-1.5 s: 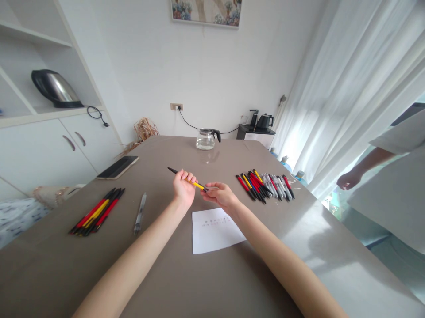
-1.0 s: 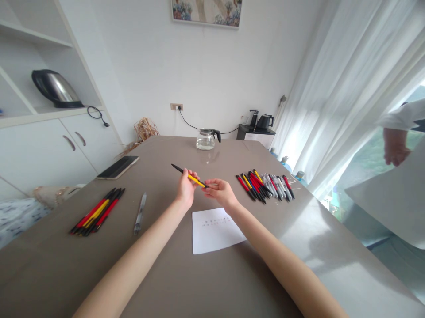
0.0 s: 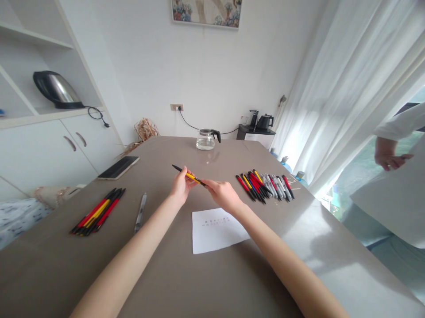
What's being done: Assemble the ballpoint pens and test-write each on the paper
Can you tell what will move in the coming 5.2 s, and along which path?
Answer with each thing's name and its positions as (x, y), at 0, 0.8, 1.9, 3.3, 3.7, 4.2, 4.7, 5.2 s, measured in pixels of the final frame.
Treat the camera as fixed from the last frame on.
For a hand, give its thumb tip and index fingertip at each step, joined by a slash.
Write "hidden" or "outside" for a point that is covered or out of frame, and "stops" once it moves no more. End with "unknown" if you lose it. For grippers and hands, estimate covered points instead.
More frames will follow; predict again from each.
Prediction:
yellow ballpoint pen: (189, 176) (222, 180) (231, 200) (225, 212) (223, 209) stops
left hand: (189, 168)/(190, 174) (216, 176)/(224, 178) (220, 264)/(228, 246) stops
right hand: (209, 189)/(200, 181) (215, 176)/(213, 174) (206, 201)/(213, 206) (204, 220)/(209, 220) (204, 218)/(210, 223) (206, 218)/(210, 222) stops

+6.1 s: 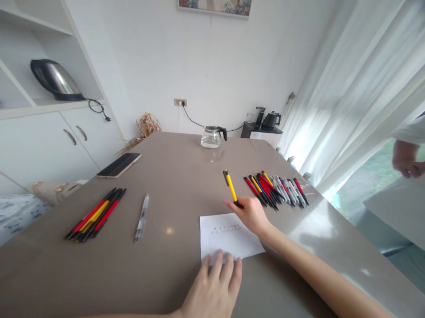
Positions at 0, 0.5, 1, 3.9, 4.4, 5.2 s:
yellow ballpoint pen: (232, 190) (226, 192) (225, 192) (263, 181) hidden hidden
red ballpoint pen barrel: (107, 215) (107, 215) (107, 215) hidden (189, 199) (212, 192)
black pen grip tip: hidden hidden hidden hidden (193, 167) (241, 185)
black pen clicker cap with clip: hidden hidden hidden hidden (188, 226) (195, 200)
left hand: (231, 285)/(240, 261) (229, 199)/(220, 172) (230, 183)/(222, 169) (125, 201)/(118, 197) (202, 179)/(197, 186) (236, 195)/(231, 188)
right hand: (228, 203)/(241, 214) (223, 210)/(230, 225) (226, 204)/(230, 220) (255, 189)/(259, 197) (238, 197)/(235, 183) (247, 178)/(253, 197)

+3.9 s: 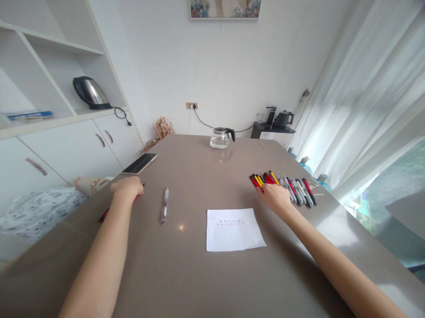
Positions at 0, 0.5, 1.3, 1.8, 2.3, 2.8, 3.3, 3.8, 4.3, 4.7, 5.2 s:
red ballpoint pen barrel: hidden (199, 193) (221, 192) (227, 197) (219, 192) (222, 195) (221, 195) (219, 197) (218, 195) stops
black pen grip tip: hidden (201, 164) (244, 182) (240, 189) (235, 188) (235, 189) (234, 190) (232, 191) stops
black pen clicker cap with clip: hidden (195, 213) (202, 193) hidden hidden hidden hidden hidden hidden hidden hidden
left hand: (144, 193)/(140, 190) (208, 175)/(204, 181) (238, 190)/(235, 184) (235, 190)/(229, 200) (229, 190)/(224, 192) (229, 191)/(223, 199) (228, 192)/(223, 197) (226, 191)/(219, 201) (226, 193)/(220, 195) (225, 190)/(218, 196) (226, 194)/(219, 195)
right hand: (259, 187)/(265, 195) (240, 191)/(238, 180) (248, 175)/(255, 192) (242, 183)/(247, 197) (242, 182)/(243, 197) (238, 188)/(238, 194) (239, 185)/(238, 197) (237, 192)/(233, 191) (237, 187)/(236, 200) (237, 191)/(233, 191) (235, 192)/(233, 194)

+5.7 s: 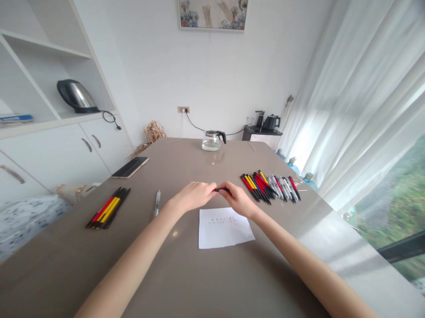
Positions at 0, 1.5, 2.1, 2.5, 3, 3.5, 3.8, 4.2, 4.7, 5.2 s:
red ballpoint pen barrel: (206, 190) (195, 190) (199, 192) (200, 193) (195, 193) (210, 192) (208, 192) (211, 186) stops
black pen grip tip: (220, 190) (230, 190) (229, 198) stops
thin pen ink refill: hidden (213, 190) (217, 192) (220, 193) (213, 190) (225, 186) (232, 181) (234, 188) (233, 197) hidden
small metal pen spring: hidden (216, 190) (221, 192) (223, 193) (226, 196) stops
left hand: (217, 193)/(212, 194) (207, 192)/(204, 195) (212, 194)/(209, 195) (214, 195)/(212, 196) (208, 192)/(204, 195) (219, 191)/(216, 196) (216, 189)/(217, 193) (216, 187)/(217, 184) stops
right hand: (223, 191)/(219, 192) (236, 184)/(236, 186) (231, 192)/(227, 185) (228, 195)/(224, 193) (229, 197)/(228, 197) (223, 190)/(224, 198) (238, 178)/(236, 181) (235, 185)/(232, 186) (230, 192)/(229, 189) (234, 196)/(230, 194)

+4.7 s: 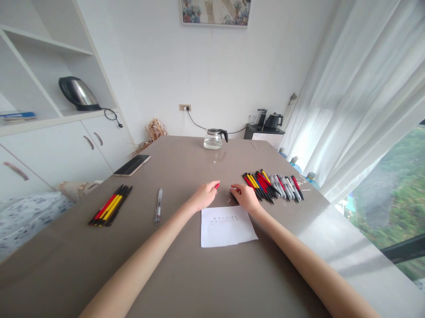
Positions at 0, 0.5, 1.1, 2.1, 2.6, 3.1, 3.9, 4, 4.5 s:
red ballpoint pen barrel: (214, 187) (215, 185) (215, 184) (223, 190) (223, 189) (225, 189) (241, 183) (238, 184) (230, 188)
left hand: (216, 188)/(220, 183) (218, 187)/(220, 180) (216, 187)/(218, 182) (223, 192)/(225, 192) (227, 191)/(225, 198) (231, 188)/(224, 202) (218, 184)/(219, 196) (215, 184)/(218, 194) (219, 195)/(224, 193)
right hand: (233, 190)/(231, 188) (236, 195)/(233, 192) (233, 193)/(232, 190) (232, 185)/(230, 189) (231, 184)/(229, 188) (233, 182)/(231, 187) (247, 176)/(246, 179) (245, 177)/(244, 180) (239, 182)/(237, 182)

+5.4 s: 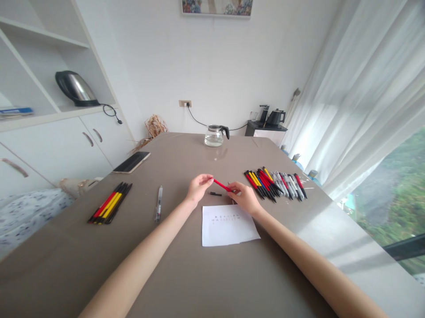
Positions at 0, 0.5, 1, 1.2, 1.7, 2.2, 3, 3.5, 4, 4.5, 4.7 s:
red ballpoint pen barrel: (222, 185) (220, 184) (222, 182) (225, 182) (209, 181) (210, 182) (214, 184) stops
left hand: (213, 180)/(213, 177) (211, 179)/(212, 175) (212, 178)/(213, 176) (216, 181)/(217, 179) (212, 184)/(213, 181) (213, 185)/(214, 183) stops
right hand: (230, 194)/(227, 189) (232, 192)/(228, 188) (231, 190)/(229, 185) (234, 186)/(230, 182) (234, 190)/(230, 188) (233, 195)/(232, 195) (231, 194)/(230, 193) (227, 188)/(230, 191) (223, 180)/(220, 183) (231, 195)/(232, 195) (231, 200)/(231, 198)

